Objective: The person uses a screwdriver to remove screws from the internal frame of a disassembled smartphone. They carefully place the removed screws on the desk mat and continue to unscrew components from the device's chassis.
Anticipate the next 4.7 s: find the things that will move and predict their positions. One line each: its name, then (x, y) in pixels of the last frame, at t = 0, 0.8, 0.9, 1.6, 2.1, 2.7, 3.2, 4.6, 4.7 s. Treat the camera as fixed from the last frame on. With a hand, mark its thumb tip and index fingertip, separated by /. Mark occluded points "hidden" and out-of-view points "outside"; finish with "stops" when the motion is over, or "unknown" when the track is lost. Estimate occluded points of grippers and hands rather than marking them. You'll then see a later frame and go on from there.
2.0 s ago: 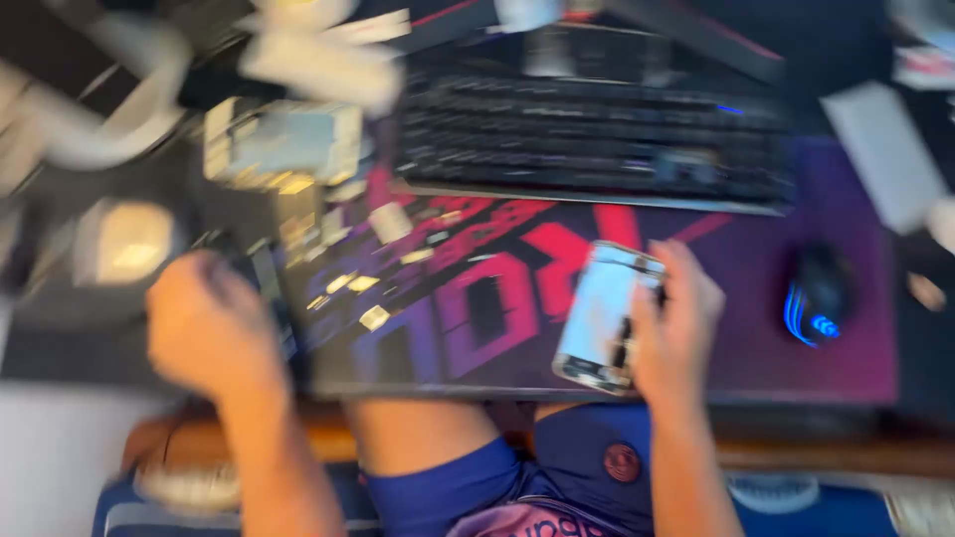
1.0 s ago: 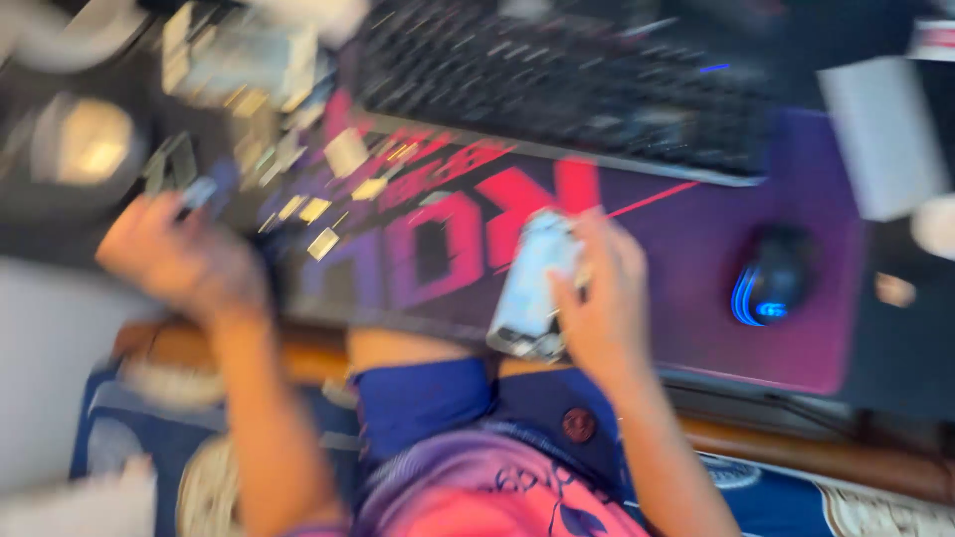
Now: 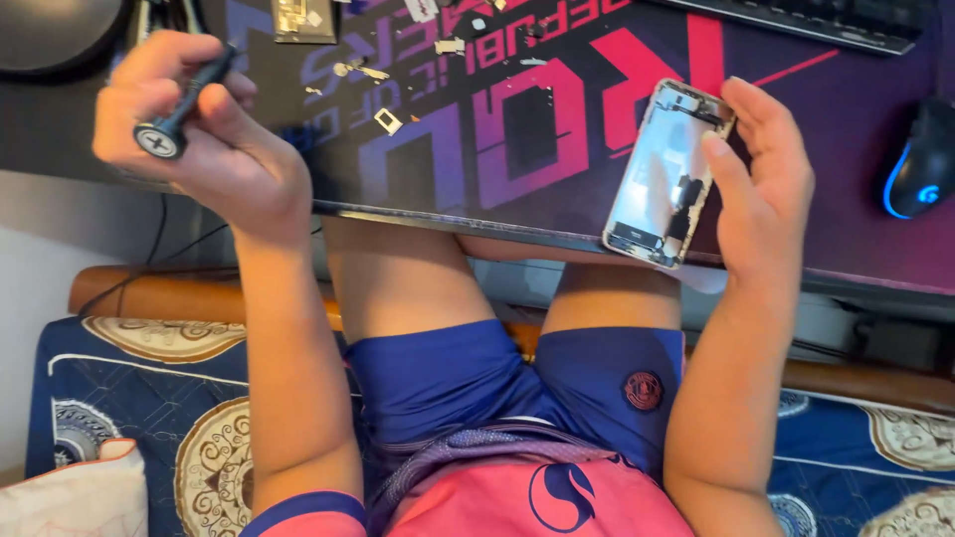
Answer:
open smartphone chassis: (667, 175) (673, 163) (668, 169) (655, 178) (655, 178) (654, 184) (651, 244) (664, 232) (660, 238)
dark precision screwdriver: (191, 97) (498, 242) (551, 188) (624, 125) (633, 132) (527, 156) (640, 214) (699, 174) (720, 124)
left hand: (199, 104)/(172, 101) (485, 222)/(479, 209) (572, 201)/(561, 171) (615, 175)/(636, 104) (608, 160)/(641, 105) (556, 165)/(546, 139) (673, 199)/(671, 178) (748, 201)/(740, 188) (721, 149)/(742, 143)
right hand: (712, 145)/(733, 90) (628, 284)/(695, 154) (628, 289)/(691, 156) (717, 281)/(752, 176) (739, 221)/(738, 181) (633, 208)/(678, 124) (647, 262)/(649, 217) (678, 232)/(654, 211) (656, 252)/(650, 204)

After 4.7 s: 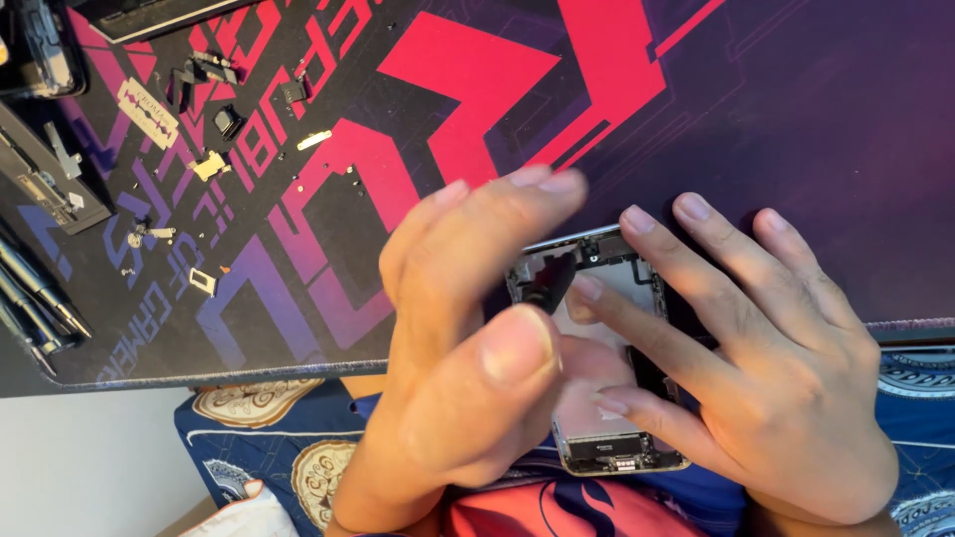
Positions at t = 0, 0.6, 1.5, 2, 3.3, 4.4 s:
dark precision screwdriver: (548, 286) (552, 279) (458, 216) (408, 389) (568, 306) (388, 256)
left hand: (556, 346)/(589, 340) (596, 349)/(513, 248) (478, 169)/(484, 150) (500, 342)/(493, 278) (639, 339)/(649, 335) (446, 191)/(447, 164)
right hand: (599, 372)/(586, 279) (589, 361)/(580, 276) (593, 379)/(586, 284) (593, 375)/(583, 280) (607, 375)/(615, 290) (598, 374)/(589, 279)

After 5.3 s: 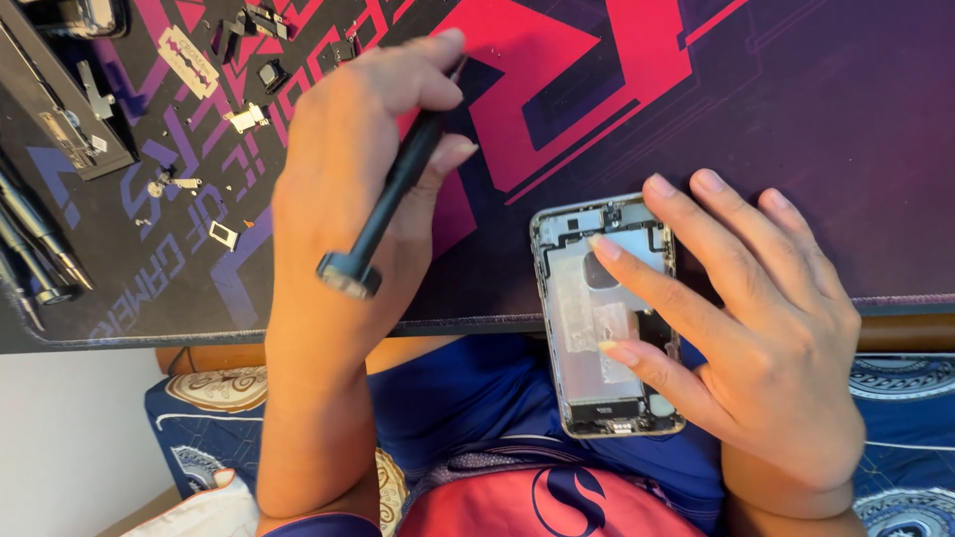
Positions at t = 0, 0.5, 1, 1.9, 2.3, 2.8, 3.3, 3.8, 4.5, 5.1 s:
open smartphone chassis: (607, 316) (575, 286) (562, 277) (561, 269) (566, 269) (564, 270) (562, 270) (565, 263) stops
dark precision screwdriver: (403, 179) (538, 356) (579, 282) (576, 270) (580, 265) (584, 259) (587, 255) (589, 250) (586, 273) (581, 270)
left hand: (455, 139)/(454, 107) (565, 352)/(567, 315) (565, 320)/(579, 291) (564, 320)/(582, 286) (566, 303)/(582, 274) (577, 286)/(583, 271) (582, 294)/(591, 265) (608, 270)/(584, 260) (629, 278)/(563, 274) (579, 313)/(600, 279)
right hand: (611, 331)/(608, 243) (572, 347)/(589, 216) (603, 301)/(590, 216) (607, 299)/(597, 219) (606, 299)/(602, 227) (603, 313)/(606, 247) (602, 319)/(607, 246) (602, 314)/(611, 242) (600, 322)/(610, 234) (597, 325)/(607, 244)

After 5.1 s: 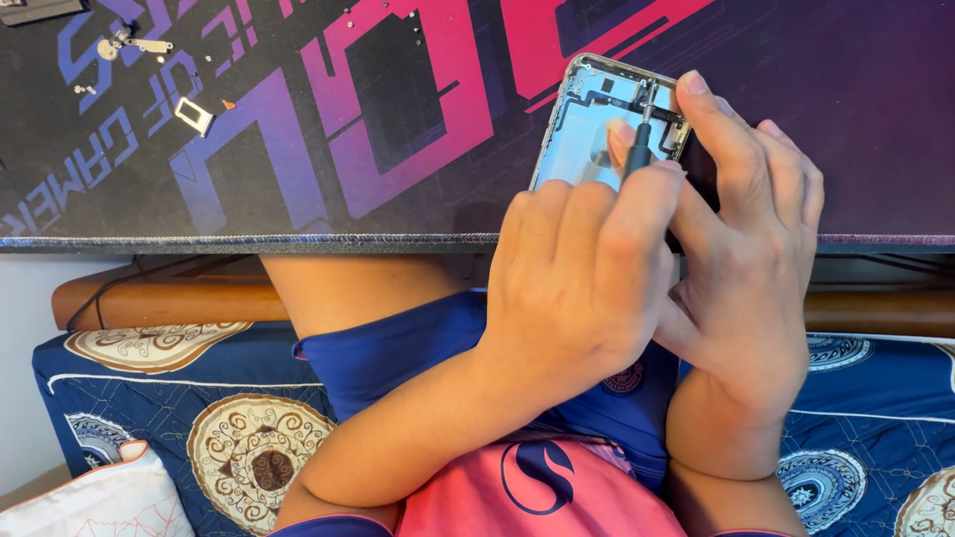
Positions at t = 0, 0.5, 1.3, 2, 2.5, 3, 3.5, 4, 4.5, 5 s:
open smartphone chassis: (595, 180) (596, 179) (599, 183) (604, 182) (613, 202) (606, 205) (604, 207) (603, 212) (618, 228) (619, 230)
dark precision screwdriver: (637, 158) (639, 151) (645, 129) (624, 146) (582, 14) (556, 33) (539, 46) (565, 39) (598, 30) outside
left hand: (628, 205)/(655, 169) (685, 220)/(642, 176) (656, 202)/(638, 142) (635, 171)/(617, 163) (579, 44)/(570, 72) (569, 107)/outside (578, 129)/outside (548, 129)/outside (600, 47)/(557, 84) (547, 19)/outside
right hand: (625, 237)/(633, 166) (631, 235)/(630, 160) (629, 227)/(623, 149) (624, 225)/(634, 156) (602, 237)/(630, 137) (600, 240)/(628, 137) (601, 241)/(625, 141) (601, 240)/(629, 146) (612, 239)/(634, 160) (613, 238)/(634, 160)

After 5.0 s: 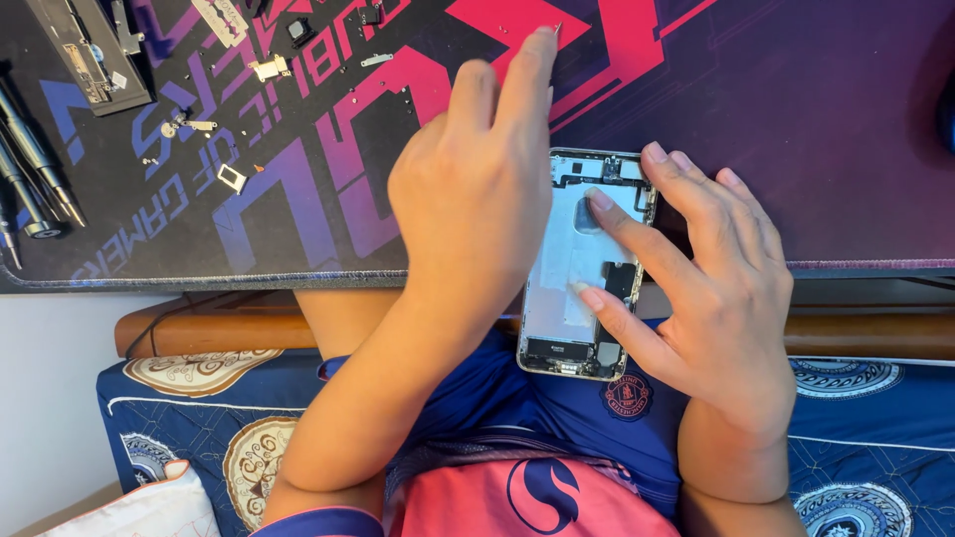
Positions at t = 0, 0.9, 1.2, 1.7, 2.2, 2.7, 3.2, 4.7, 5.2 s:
dark precision screwdriver: (552, 42) (542, 50) (552, 72) (588, 203) (606, 228) (519, 190) (501, 22) (88, 210) (66, 207)
small metal bracket: (612, 167) (612, 167) (612, 167) (612, 167) (584, 139) (553, 107) hidden hidden hidden
left hand: (509, 91)/(536, 38) (538, 141)/(508, 15) (562, 187)/(522, 50) (581, 194)/(570, 182) (560, 181)/(586, 190) (525, 132)/(537, 126) (468, 21)/(474, 16) (56, 199)/(43, 189) outside
right hand: (584, 273)/(596, 203) (582, 279)/(597, 202) (580, 281)/(596, 203) (588, 284)/(600, 214) (582, 302)/(664, 226) (584, 298)/(662, 249) (584, 299)/(662, 247) unknown

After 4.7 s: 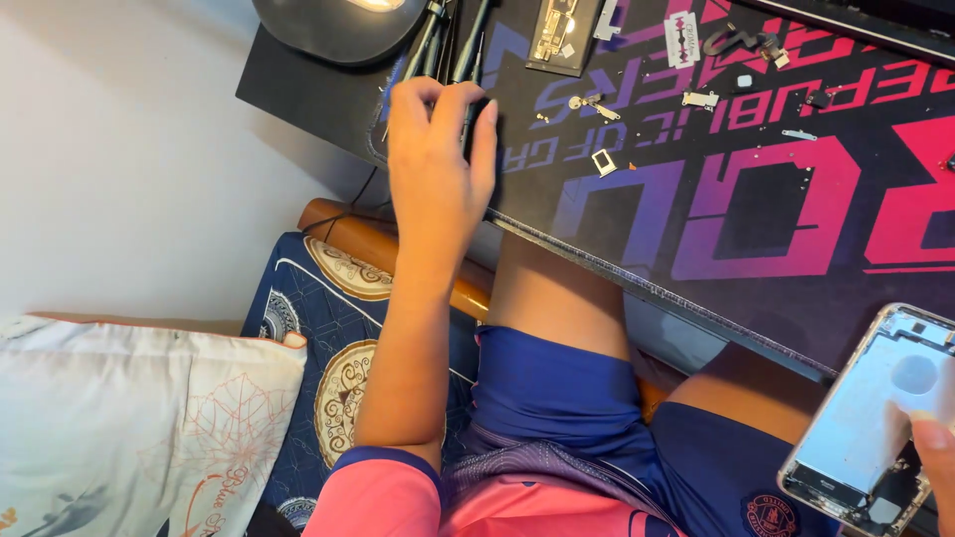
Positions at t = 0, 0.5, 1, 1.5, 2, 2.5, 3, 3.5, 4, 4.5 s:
open smartphone chassis: hidden hidden (874, 420) (869, 409) (914, 416) (905, 402) (912, 399) (919, 406) (902, 409) (900, 409)
dark precision screwdriver: (419, 48) (418, 47) (412, 77) (883, 332) outside outside outside outside outside outside
left hand: (479, 107)/(473, 95) (403, 67)/(400, 59) (413, 83)/(387, 50) (888, 373)/(874, 297) outside outside outside outside outside outside

